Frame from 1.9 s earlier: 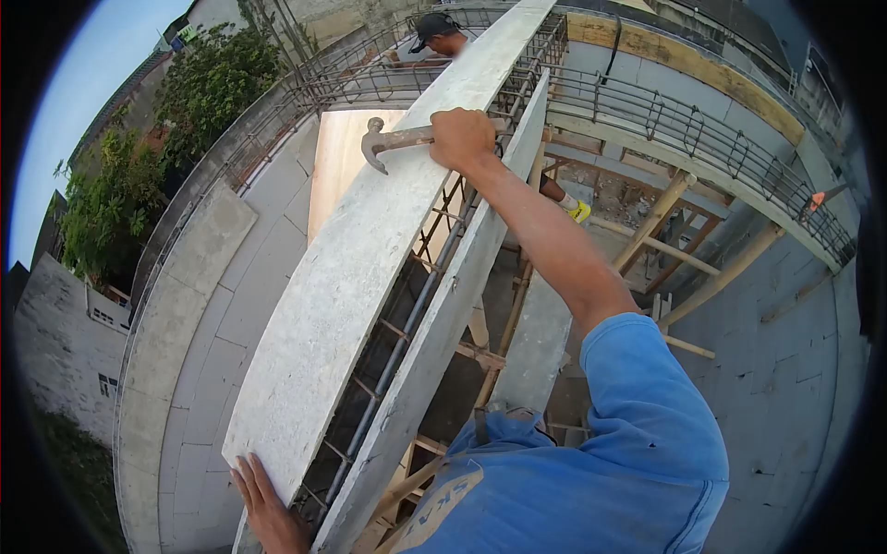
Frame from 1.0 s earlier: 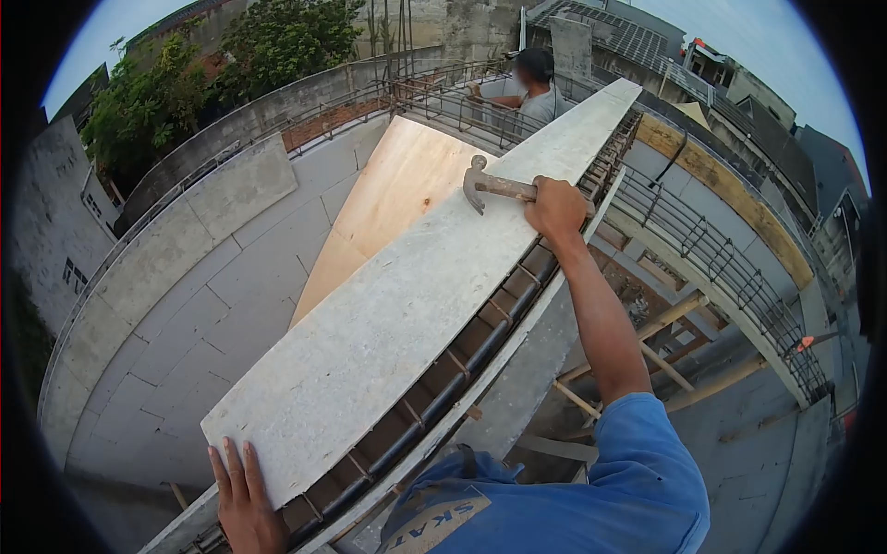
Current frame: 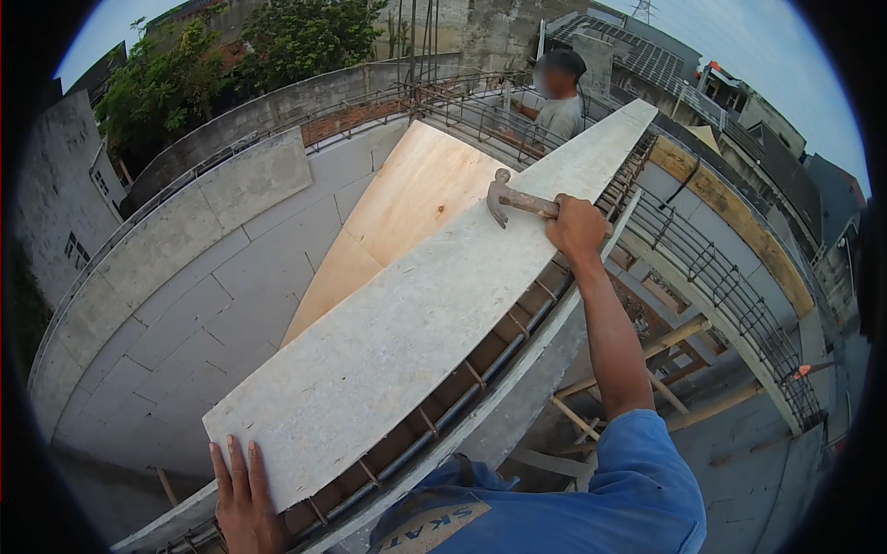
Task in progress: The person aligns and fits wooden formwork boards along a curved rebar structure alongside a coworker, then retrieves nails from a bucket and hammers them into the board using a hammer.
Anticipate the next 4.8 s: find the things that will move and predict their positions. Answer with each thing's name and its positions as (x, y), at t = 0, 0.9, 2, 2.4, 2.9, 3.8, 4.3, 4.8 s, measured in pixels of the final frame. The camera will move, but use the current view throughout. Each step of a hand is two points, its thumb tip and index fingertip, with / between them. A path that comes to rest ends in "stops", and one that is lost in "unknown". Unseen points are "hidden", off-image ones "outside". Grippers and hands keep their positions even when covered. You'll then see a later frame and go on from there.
rusty claw hammer: (531, 204) (531, 204) (545, 188) (682, 171) (658, 176) (641, 176) (673, 141) (538, 251)
long white formwork board: (437, 299) (449, 294) (510, 251) (531, 209) (525, 210) (486, 255) (493, 252) (503, 242)
left hand: (254, 504)/(252, 447) (259, 501)/(249, 449) (363, 324)/(346, 296) (371, 322)/(357, 297) (369, 322)/(355, 292) stops
right hand: (561, 216)/(561, 205) (563, 216)/(562, 208) (572, 206)/(572, 200) (658, 163)/(648, 166) (656, 162)/(661, 165) (637, 165)/(639, 166) (652, 146)/(660, 143) (574, 236)/(564, 214)

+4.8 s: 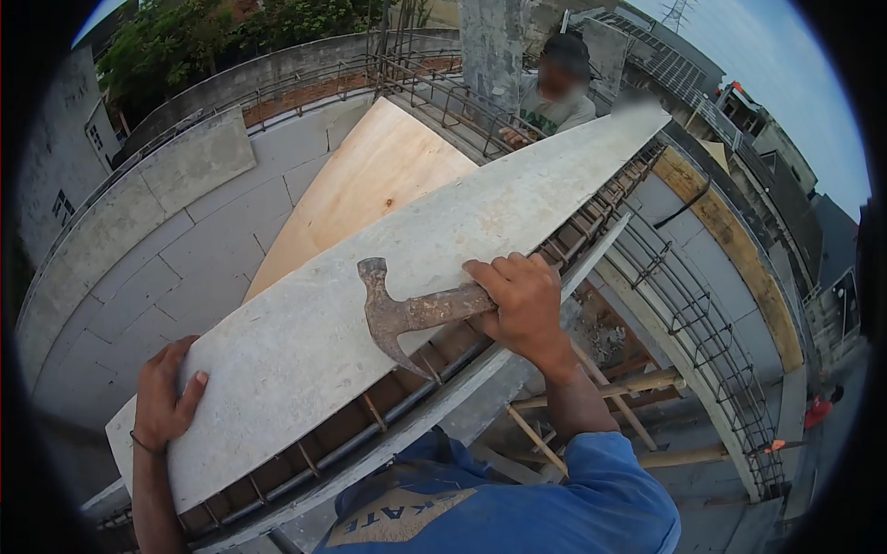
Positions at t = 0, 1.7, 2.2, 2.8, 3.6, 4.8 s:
rusty claw hammer: (432, 310) hidden hidden (277, 347) (286, 366) (291, 363)
long white formwork board: (395, 284) hidden hidden (223, 390) (461, 236) (478, 223)

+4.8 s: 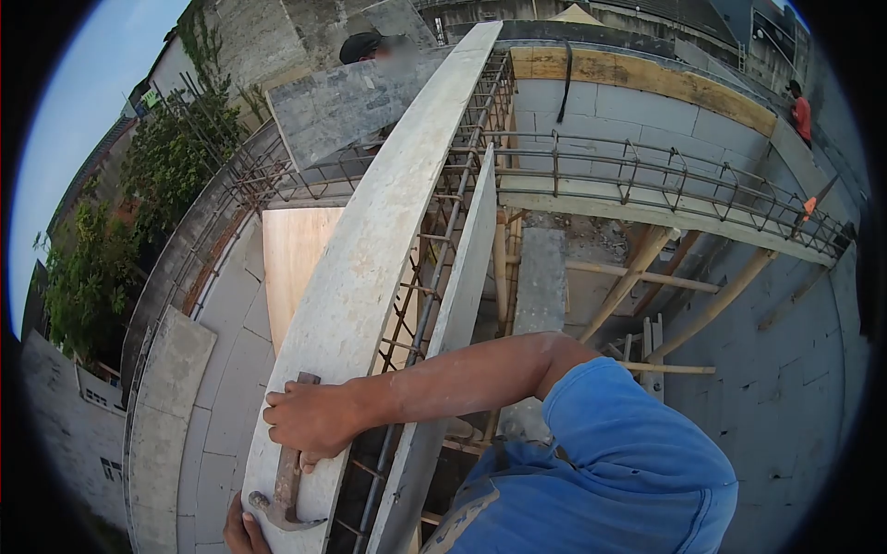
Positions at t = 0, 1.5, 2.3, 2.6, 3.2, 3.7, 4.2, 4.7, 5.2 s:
long white formwork board: (358, 270) (343, 301) (327, 332) (339, 324) (340, 322) (338, 322) (340, 319) (339, 320) (335, 329)
left hand: (247, 515)/(248, 500) (247, 510)/(246, 518) stops
right hand: (315, 466)/(298, 434) (287, 457)/(272, 430) (297, 467)/(279, 437) (306, 467)/(288, 441) (307, 466)/(291, 441) (305, 466)/(292, 442) (308, 465)/(292, 441) (305, 468)/(286, 439) (480, 163)/(462, 170)

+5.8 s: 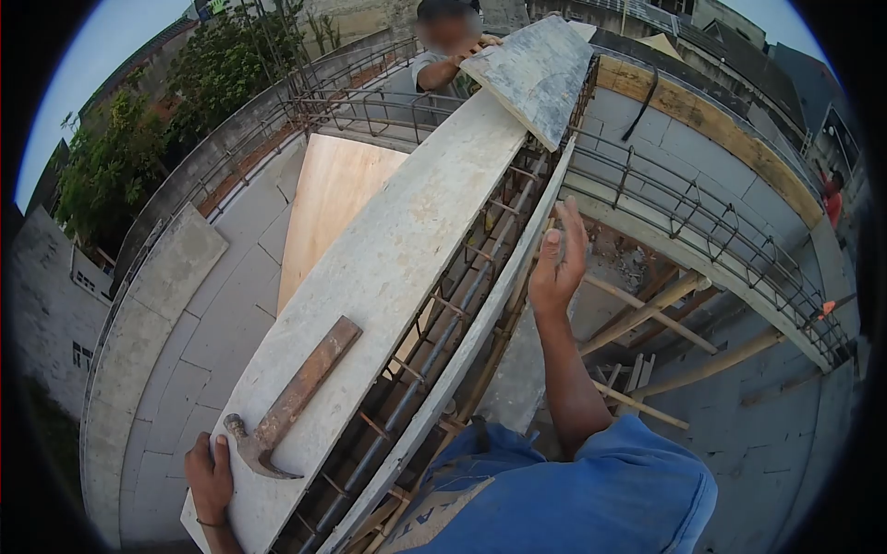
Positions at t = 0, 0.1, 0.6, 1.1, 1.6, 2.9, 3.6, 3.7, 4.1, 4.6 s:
long white formwork board: (377, 263) (379, 262) (385, 258) (386, 257) (393, 253) (389, 260) (384, 264) stops
right hand: (553, 228)/(560, 206) (522, 243)/(520, 221) (508, 243)/(491, 248) (516, 244)/(494, 248) (517, 245)/(495, 248) (516, 244)/(490, 247) stops

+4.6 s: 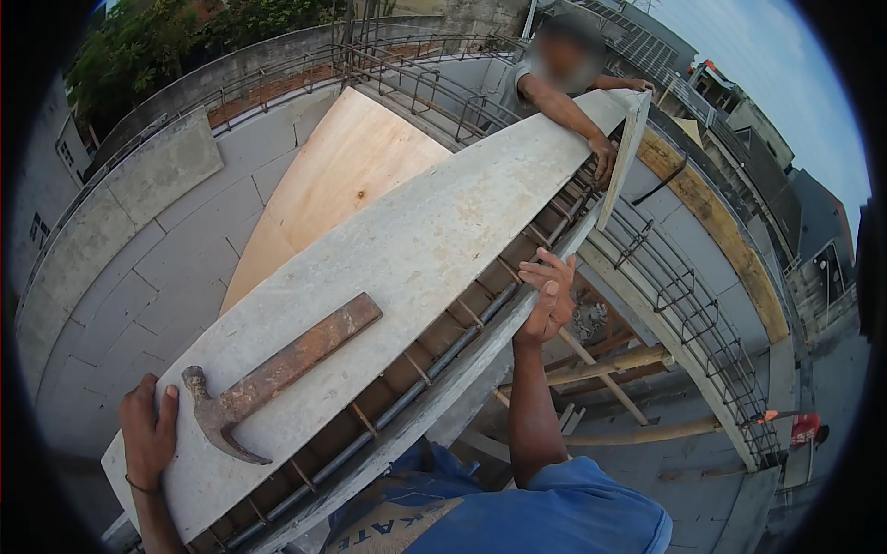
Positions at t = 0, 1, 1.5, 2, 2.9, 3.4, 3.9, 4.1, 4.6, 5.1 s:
rusty claw hammer: (280, 373) (280, 373) (280, 373) (280, 373) (269, 378) (269, 378) (283, 373) (334, 312) (648, 348) (505, 358)
long white formwork board: (402, 253) (384, 261) (386, 260) (386, 264) (365, 267) (368, 266) (366, 273) (362, 266) (352, 298) (363, 292)
left hand: (167, 386)/(156, 390) (167, 391)/(154, 384) (168, 388)/(156, 387) (168, 385)/(157, 392) (171, 387)/(157, 397) (171, 386)/(158, 397) (169, 386)/(157, 395) (168, 387)/(156, 396) (206, 445)/(166, 372) (243, 460)/(244, 404)
right hand: (556, 282)/(522, 270) (552, 281)/(518, 270) (554, 284)/(519, 269) (555, 282)/(520, 269) (322, 407)/(296, 379) (296, 395)/(268, 355) (310, 390)/(296, 348) (372, 344)/(381, 286) (627, 307)/(599, 298) (481, 323)/(502, 313)

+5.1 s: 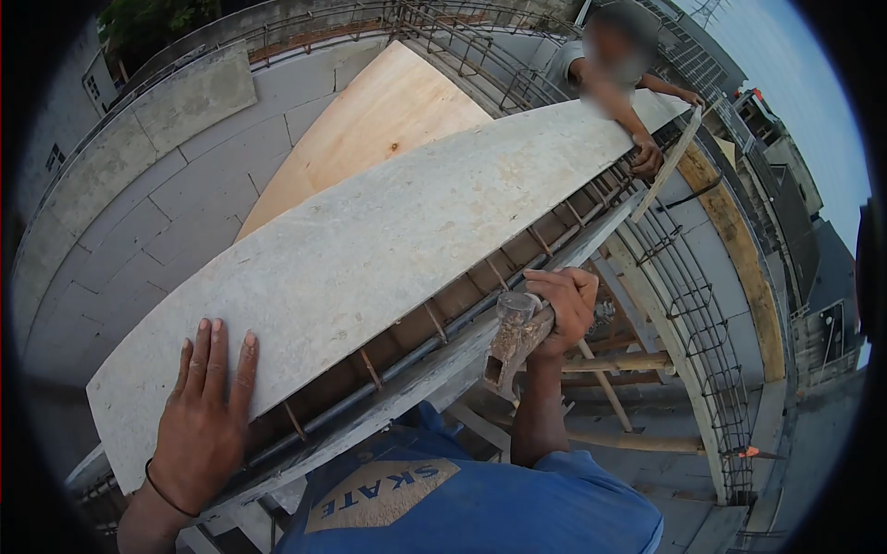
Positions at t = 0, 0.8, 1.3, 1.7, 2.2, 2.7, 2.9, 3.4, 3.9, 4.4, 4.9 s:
rusty claw hammer: (527, 328) (537, 345) (543, 356) (539, 362) stops
long white formwork board: (395, 233) (308, 216) (299, 209) (326, 180) (340, 162) (338, 143) (338, 137) (343, 132) (337, 134) (315, 130) (315, 130)
left hand: (234, 398)/(245, 338) (181, 328)/(205, 267) (181, 303)/(208, 253) (177, 289)/(209, 235) (174, 274)/(207, 225) (170, 246)/(200, 197) (170, 238)/(200, 188) (172, 240)/(202, 192) (177, 251)/(203, 189) (240, 399)/(234, 315) (254, 404)/(239, 317)
right hand: (510, 286)/(532, 281) (521, 290)/(526, 280) (533, 294)/(528, 282) stops

